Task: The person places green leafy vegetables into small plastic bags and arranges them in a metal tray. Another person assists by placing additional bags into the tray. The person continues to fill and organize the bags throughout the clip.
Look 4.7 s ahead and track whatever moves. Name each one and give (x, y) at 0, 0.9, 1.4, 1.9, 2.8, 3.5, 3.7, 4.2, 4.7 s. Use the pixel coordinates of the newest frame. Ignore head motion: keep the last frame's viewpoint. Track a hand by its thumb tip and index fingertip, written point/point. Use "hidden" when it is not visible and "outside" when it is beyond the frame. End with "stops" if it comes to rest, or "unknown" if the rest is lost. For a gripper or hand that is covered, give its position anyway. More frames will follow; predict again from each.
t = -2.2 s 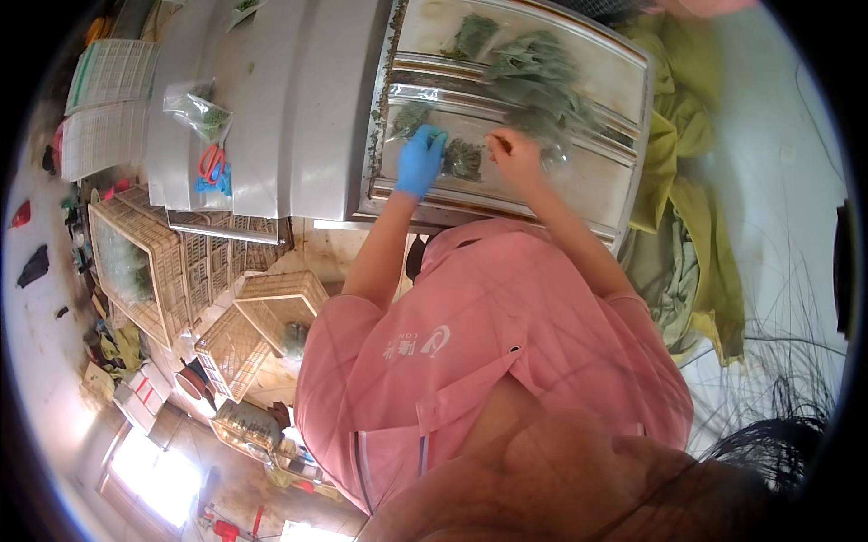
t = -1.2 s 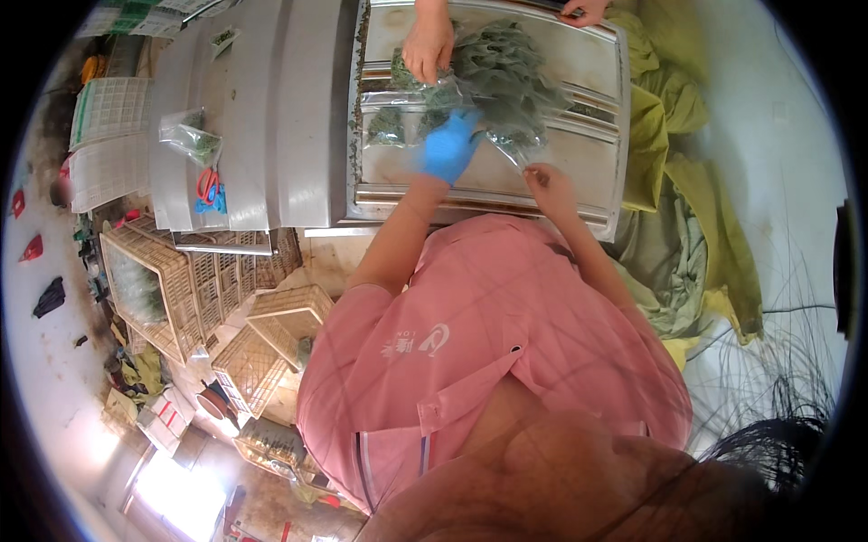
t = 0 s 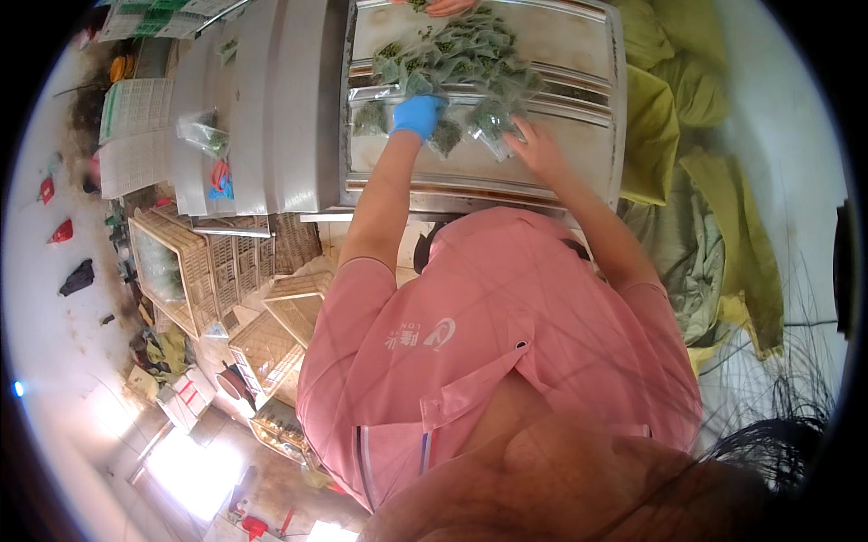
small clear bag of greens: (443, 133) (466, 96) stops
small clear bag of greens: (490, 121) (551, 128) (538, 143) (513, 119) (500, 98) stops
small clear bag of greens: hidden hidden (548, 153) (548, 153) (563, 130) (572, 133) (568, 138) (565, 125) (574, 126)
left hand: (438, 111)/(442, 105) (487, 138)/(480, 119) (515, 141)/(513, 133) (491, 103)/(482, 103) (489, 136)/(480, 135) (546, 125)/(546, 116) (543, 120)/(539, 116) (547, 110)/(537, 99) (563, 154)/(555, 121)
right hand: (520, 145)/(511, 135) (568, 154)/(566, 143) (557, 147)/(555, 138) (544, 112)/(551, 108) (581, 145)/(580, 141) (585, 130)/(588, 128) (588, 124)/(590, 123) (585, 123)/(587, 112) (578, 138)/(575, 130)

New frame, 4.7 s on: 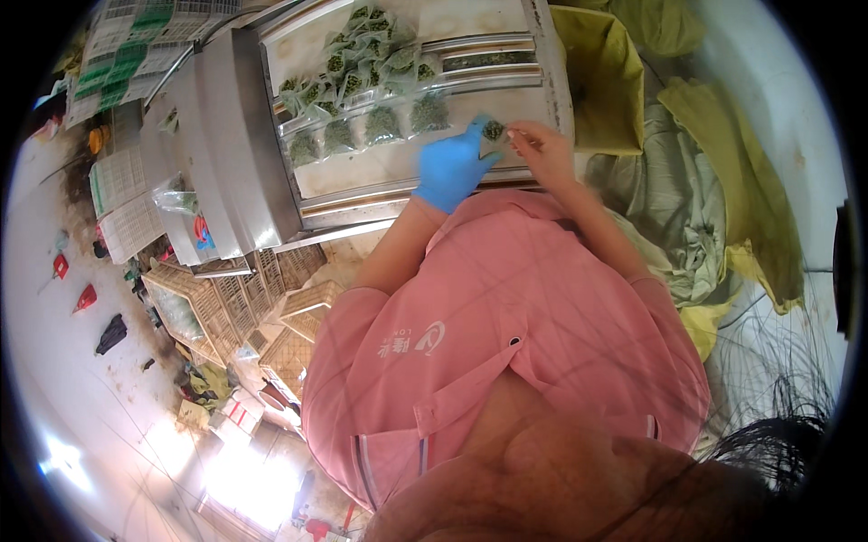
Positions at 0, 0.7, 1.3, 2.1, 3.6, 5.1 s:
small clear bag of greens: (492, 133) (498, 138) (481, 126) (458, 105) hidden (446, 109)
left hand: (496, 158)/(482, 126) (496, 152)/(490, 128) (456, 108)/(447, 106) (443, 94)/(433, 96) (469, 84)/(459, 77) (451, 133)/(461, 130)
right hand: (512, 135)/(509, 127) (514, 132)/(508, 126) (509, 101)/(510, 88) (467, 115)/(474, 94) (519, 100)/(524, 96) (505, 124)/(501, 135)

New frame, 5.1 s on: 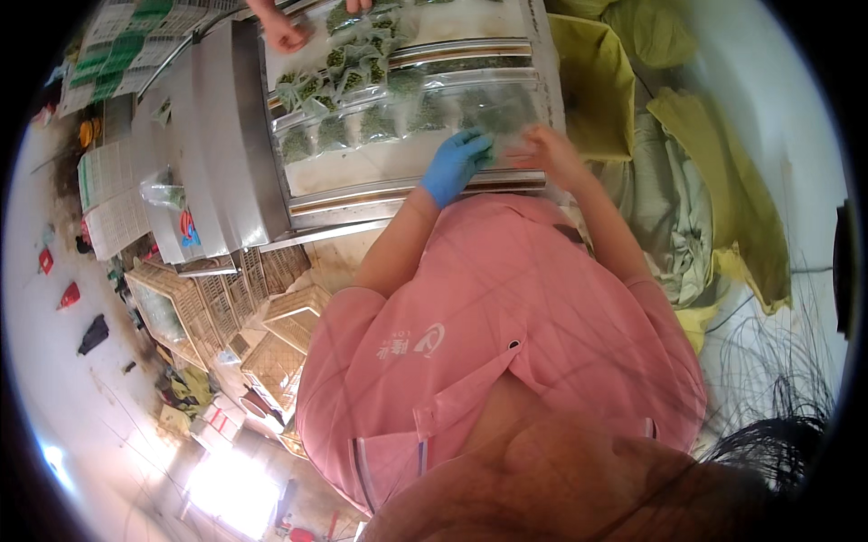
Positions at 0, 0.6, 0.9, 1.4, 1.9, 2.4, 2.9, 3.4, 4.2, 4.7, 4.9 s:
small clear bag of greens: (502, 131) (504, 146) (503, 151) (515, 156) (517, 157) stops
small clear bag of greens: (404, 83) (404, 83) (404, 83) (404, 83) (415, 88) (455, 128) (460, 148) (468, 155) (470, 167) stops
small clear bag of greens: hidden hidden hidden hidden hidden hidden hidden (391, 112) (417, 143) (425, 155) (426, 159)
left hand: (479, 133)/(486, 132) (487, 167)/(485, 154) (487, 170)/(486, 161) (497, 170)/(495, 162) (482, 184)/(474, 161) (441, 147)/(441, 138) (446, 161)/(443, 149) (377, 97)/(384, 95) (402, 159)/(402, 150) (409, 171)/(406, 158) (412, 174)/(412, 166)
right hand: (533, 129)/(528, 139) (531, 168)/(540, 165) (538, 192)/(535, 181) (541, 195)/(546, 192) (428, 91)/(429, 95) (491, 147)/(491, 151) (488, 179)/(492, 175) (484, 191)/(481, 183) (441, 139)/(445, 149) (450, 180)/(459, 175) (453, 200)/(458, 190)

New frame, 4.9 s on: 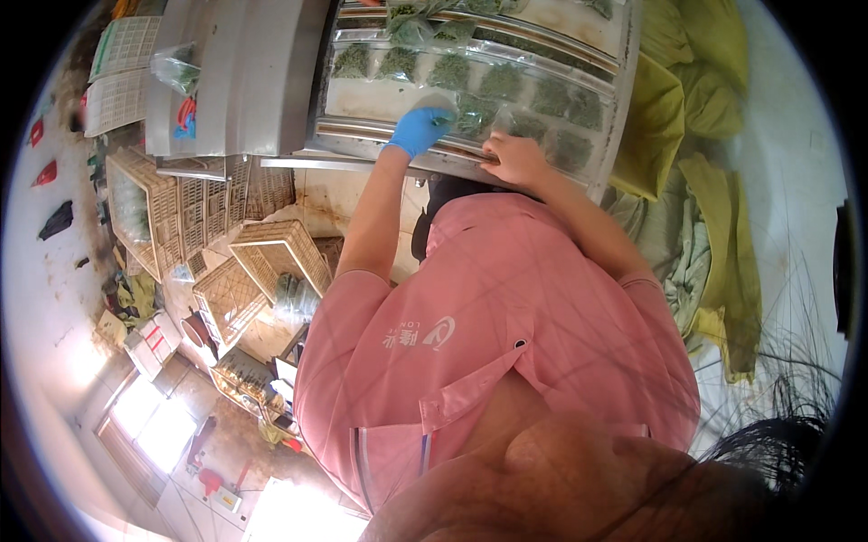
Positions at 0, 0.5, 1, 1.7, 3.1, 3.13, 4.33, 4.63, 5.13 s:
small clear bag of greens: hidden hidden (444, 41) (430, 92) hidden hidden (410, 113) stops
small clear bag of greens: hidden hidden (418, 41) (418, 41) (403, 94) (403, 94) (390, 105) (383, 113) (364, 107)
left hand: (448, 127)/(450, 119) (457, 129)/(458, 124) (456, 136)/(460, 131) (420, 113)/(421, 100) (388, 112)/(389, 98) (388, 111)/(389, 97) (377, 116)/(383, 105) (376, 121)/(381, 110) (169, 96)/(168, 95)
right hand: (484, 162)/(492, 155) (491, 163)/(496, 162) (483, 44)/(482, 60) (463, 124)/(467, 125) (430, 111)/(433, 112) (429, 115)/(433, 112) (411, 148)/(410, 132) (414, 150)/(418, 146) (405, 149)/(402, 135)

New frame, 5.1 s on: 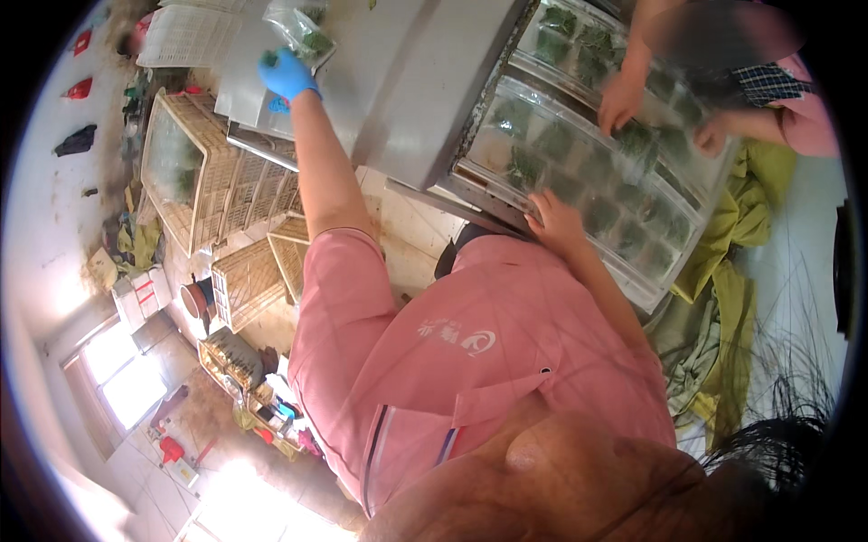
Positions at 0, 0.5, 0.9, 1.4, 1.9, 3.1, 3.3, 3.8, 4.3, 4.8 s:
small clear bag of greens: hidden outside (499, 1) (512, 174) (500, 152) (485, 149) stops
left hand: (281, 47)/(278, 45) outside (469, 22)/(474, 10) (510, 160)/(513, 154) (478, 144)/(483, 131) (480, 187)/(482, 183) (474, 191)/(476, 186) (479, 203)/(483, 191) (489, 260)/(484, 255) (418, 225)/(414, 217)
right hand: (530, 216)/(533, 201) (560, 225)/(567, 210) (567, 193)/(566, 188) (561, 177)/(557, 179) (508, 180)/(518, 177) (552, 199)/(561, 185) (545, 219)/(551, 189) (541, 229)/(546, 200) (523, 231)/(516, 208) (521, 226)/(519, 208)

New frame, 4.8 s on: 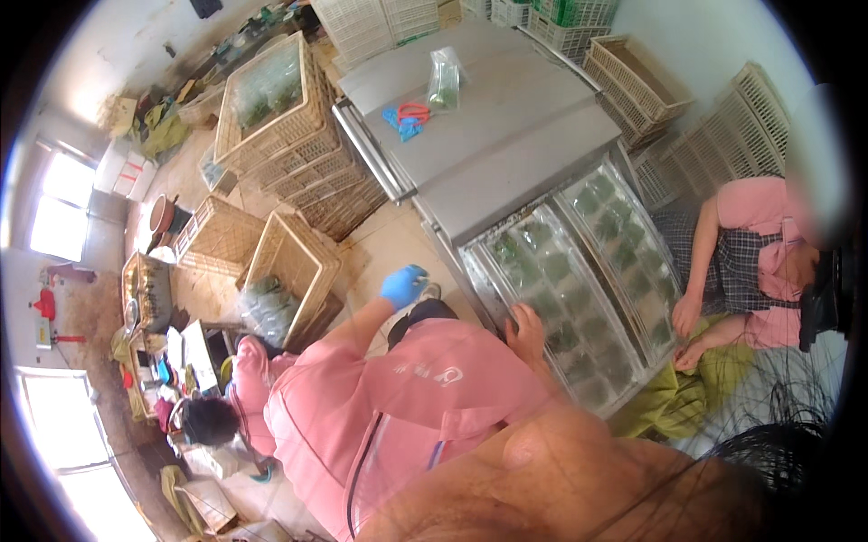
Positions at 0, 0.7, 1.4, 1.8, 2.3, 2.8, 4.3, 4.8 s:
steel vacuum sealer lid: (477, 119) (462, 111) (472, 106) (462, 107) (462, 111) (480, 114) (595, 272) (586, 278)
left hand: (425, 281)/(424, 275) (364, 143)/(367, 138) (364, 137)/(371, 134) (365, 138)/(367, 133) (361, 134)/(363, 132) (357, 127)/(360, 125) (496, 353)/(497, 345) (495, 372)/(500, 365)
right hand: (507, 321)/(513, 306) (385, 216)/(377, 187) (387, 192)/(395, 181) (384, 189)/(392, 180) (382, 188)/(393, 179) (386, 189)/(398, 179) (502, 364)/(513, 366) (505, 377)/(512, 376)

